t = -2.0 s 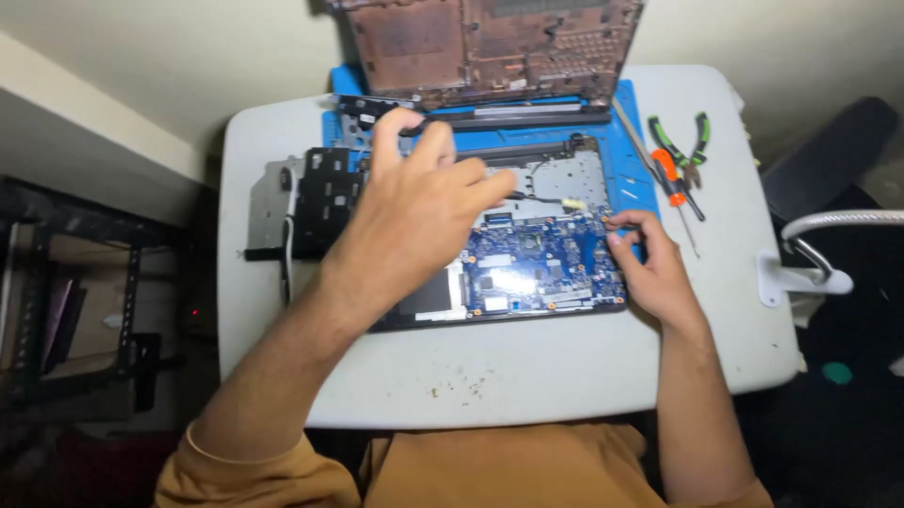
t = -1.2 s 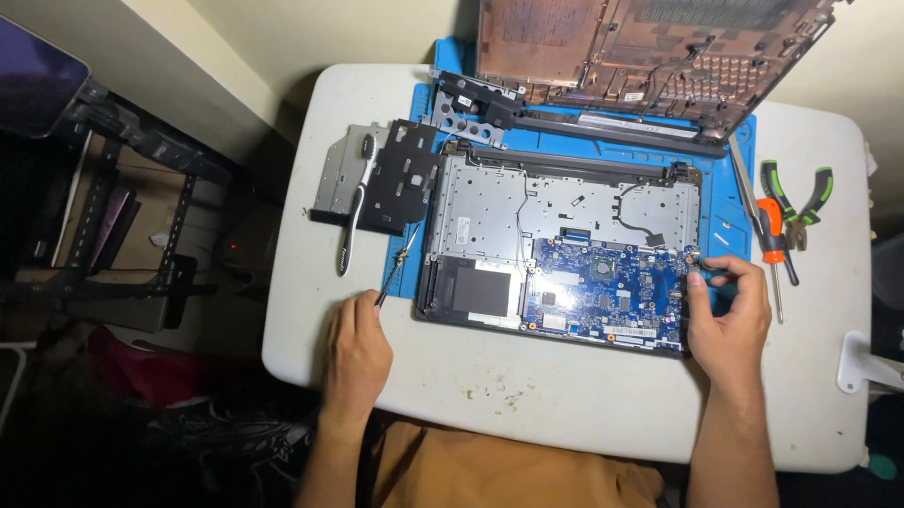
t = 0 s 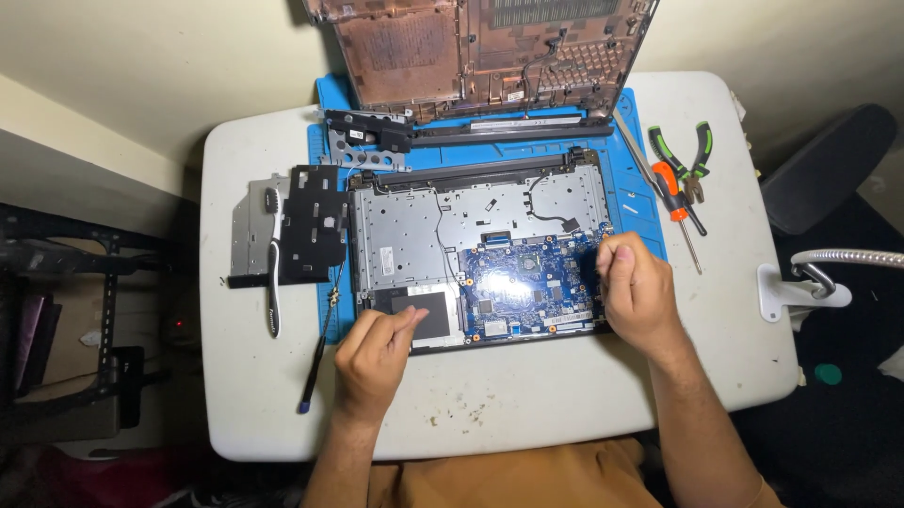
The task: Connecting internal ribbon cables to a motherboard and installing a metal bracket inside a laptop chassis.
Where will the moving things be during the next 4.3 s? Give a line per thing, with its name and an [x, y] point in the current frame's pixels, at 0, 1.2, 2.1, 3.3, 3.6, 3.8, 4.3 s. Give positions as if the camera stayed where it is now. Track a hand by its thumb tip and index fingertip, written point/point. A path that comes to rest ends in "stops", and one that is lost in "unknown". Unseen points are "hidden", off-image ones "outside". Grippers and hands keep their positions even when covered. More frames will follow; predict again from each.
thin antenna wire: [438, 234] [440, 221] hidden hidden hidden hidden [437, 192]
left hand: [424, 317]/[409, 317] [430, 306]/[424, 306] [429, 317]/[428, 319] [438, 307]/[436, 310] [418, 249]/[419, 246] [410, 216]/[415, 206] [415, 198]/[425, 189]
right hand: [625, 248]/[603, 268] [428, 231]/[446, 197] [466, 199]/[461, 176] [461, 208]/[463, 197] [453, 204]/[455, 200] [449, 191]/[452, 185] [453, 194]/[448, 192]

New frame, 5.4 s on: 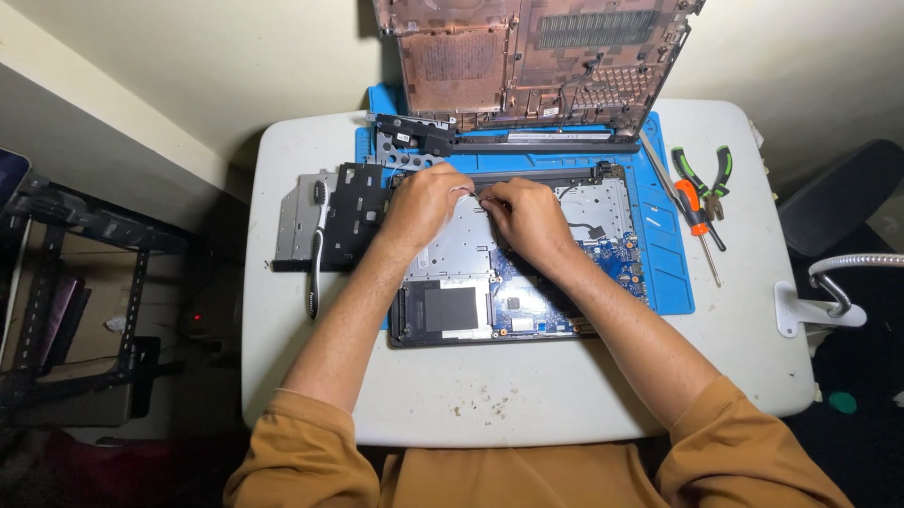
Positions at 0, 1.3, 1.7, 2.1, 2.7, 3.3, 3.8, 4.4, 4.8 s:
left hand: [464, 189]/[473, 186] [464, 193]/[467, 186] [462, 187]/[469, 185] [460, 189]/[471, 191] [460, 182]/[463, 183] [468, 200]/[476, 193] [471, 200]/[477, 197] [463, 207]/[472, 202] [464, 209]/[473, 202]
right hand: [487, 202]/[483, 198] [495, 207]/[482, 205] [492, 204]/[482, 205] [492, 205]/[482, 207] [494, 225]/[499, 199] [500, 214]/[506, 210] [505, 217]/[497, 214] [509, 205]/[500, 201] [523, 197]/[508, 198]

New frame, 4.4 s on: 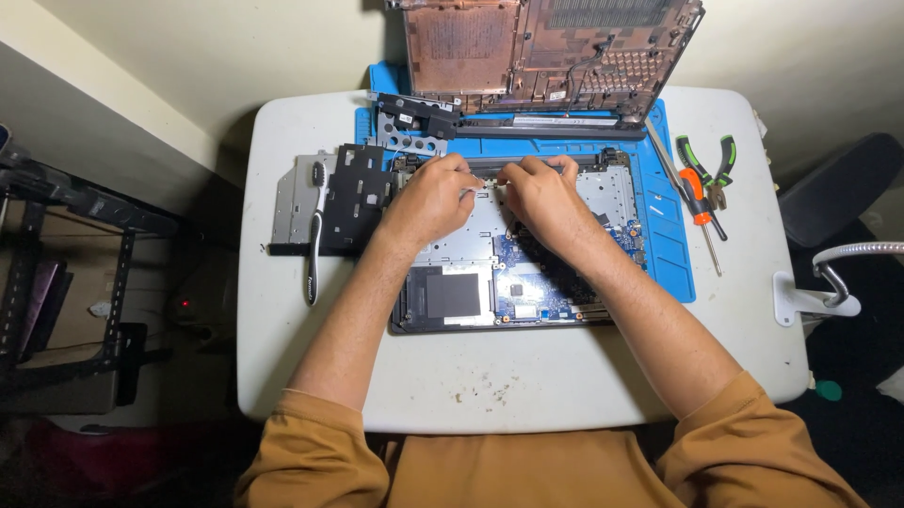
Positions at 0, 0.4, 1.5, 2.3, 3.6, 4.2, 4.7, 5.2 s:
thin antenna wire: [489, 183] [494, 181] [491, 187] [498, 194] [532, 203] [549, 206] stops
left hand: [467, 191]/[477, 186] [469, 193]/[478, 186] [469, 197]/[476, 193] [469, 199]/[478, 193] [498, 222]/[504, 215] [494, 247]/[501, 241] [459, 266]/[419, 293] [483, 289]/[463, 300]
right hand: [513, 190]/[505, 186] [529, 182]/[514, 183] [510, 192]/[509, 194] [517, 215]/[506, 216] [559, 200]/[560, 200] [581, 204]/[580, 202] [641, 181]/[659, 231] [652, 193]/[665, 230]

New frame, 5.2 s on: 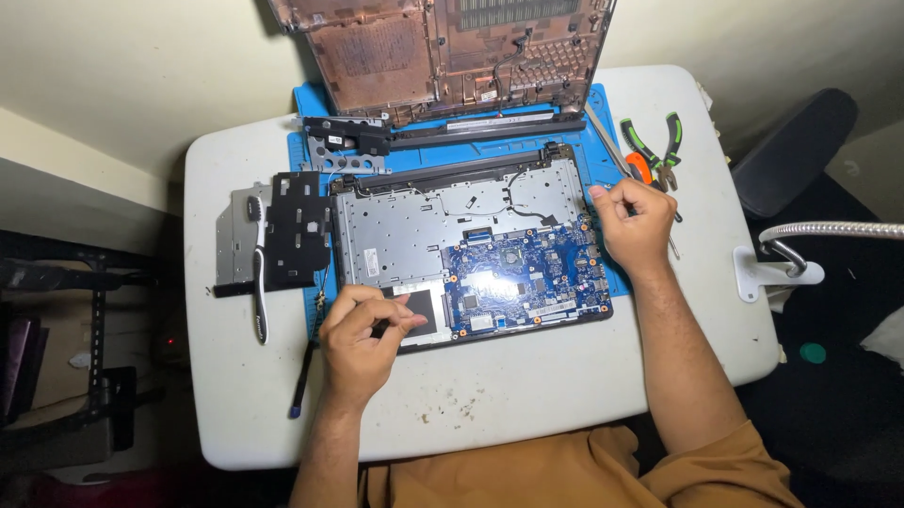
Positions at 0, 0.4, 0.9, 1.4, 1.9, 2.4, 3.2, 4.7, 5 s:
left hand: [420, 309]/[399, 324] [418, 306]/[410, 330] [418, 291]/[410, 299] [423, 242]/[454, 217] [419, 247]/[454, 221] [423, 247]/[453, 225] [426, 243]/[456, 224] [424, 241]/[452, 210] [429, 241]/[443, 217]
right hand: [592, 184]/[612, 219] [588, 188]/[605, 221] [551, 202]/[566, 203] [501, 210]/[499, 207] [500, 207]/[503, 203] [503, 218]/[500, 220] [511, 207]/[511, 201] [539, 183]/[541, 170] [501, 224]/[503, 210]

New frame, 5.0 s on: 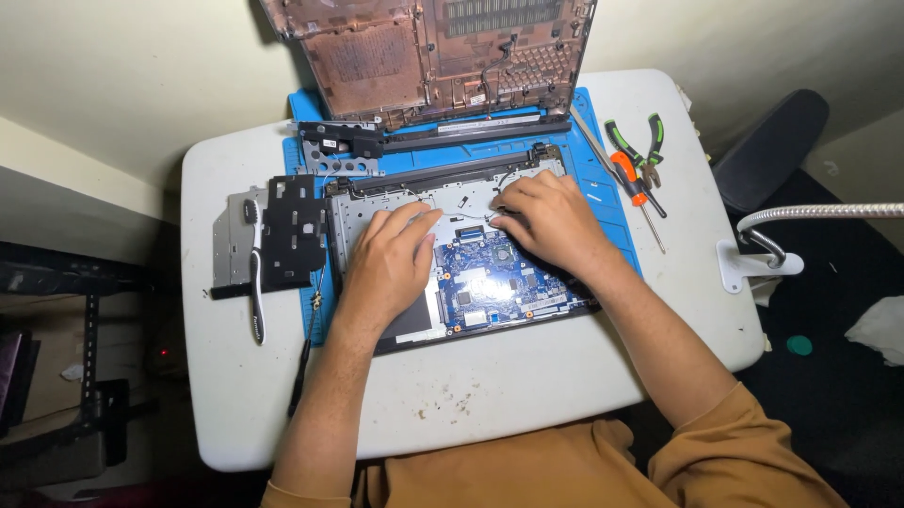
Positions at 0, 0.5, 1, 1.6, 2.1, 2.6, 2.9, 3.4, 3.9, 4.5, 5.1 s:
white and gray toothbrush: [256, 268] [256, 268] [256, 268] [256, 268] [256, 268] [258, 261] [257, 255] [432, 273] [446, 302] [492, 270] [518, 247]
left hand: [428, 237]/[441, 214] [413, 261]/[422, 239] [390, 273]/[399, 248] [323, 349]/[305, 341] [319, 301]/[305, 288] [264, 282]/[248, 268] [254, 289]/[247, 269] [409, 292]/[435, 280] [416, 317]/[450, 313] [466, 284]/[495, 273] [492, 262]/[525, 242]
right hand: [497, 222]/[499, 208] [496, 199]/[500, 197] [499, 201]/[500, 193] [602, 174]/[599, 186] [601, 171]/[580, 178] [606, 186]/[595, 171] [591, 176]/[586, 168] [570, 190]/[563, 174] [568, 191]/[561, 177] [577, 187]/[566, 177] [581, 184]/[567, 180]

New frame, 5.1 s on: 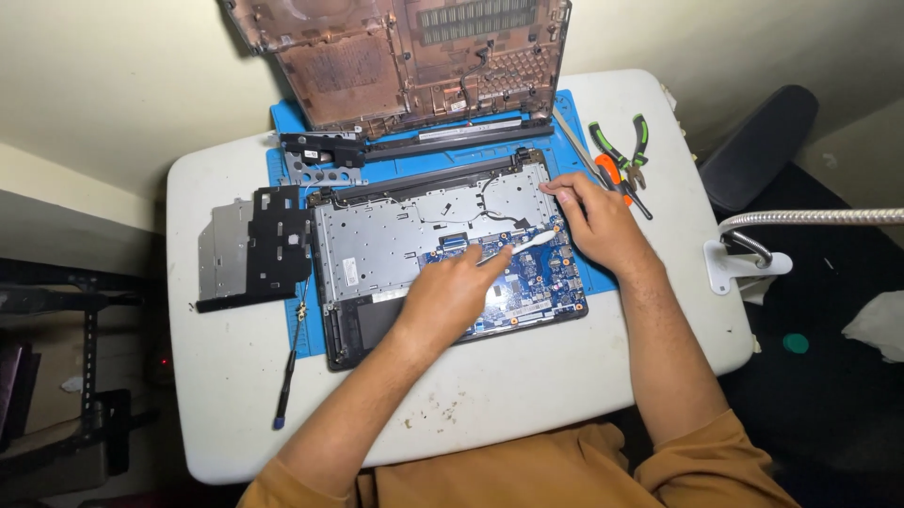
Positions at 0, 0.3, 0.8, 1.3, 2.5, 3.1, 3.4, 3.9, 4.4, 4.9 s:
white and gray toothbrush: [501, 255] [489, 253] [508, 278] [530, 282] [382, 344] [381, 329] [375, 331] [372, 330] [232, 283] [236, 242]
left hand: [475, 271]/[508, 250] [468, 265]/[502, 246] [479, 297]/[511, 274] [501, 297]/[535, 282] [347, 368]/[383, 340] [372, 341]/[372, 324] [367, 343]/[367, 326] [365, 342]/[366, 325] [264, 293]/[246, 304] [297, 284]/[225, 262]
right hand: [564, 191]/[549, 188] [545, 203]/[540, 198] [546, 210]/[540, 198] [548, 221]/[542, 200] [545, 209]/[543, 187] [481, 190]/[442, 178] [428, 180]/[425, 163] [466, 161]/[466, 141] [319, 272]/[295, 198] [303, 292]/[280, 203]

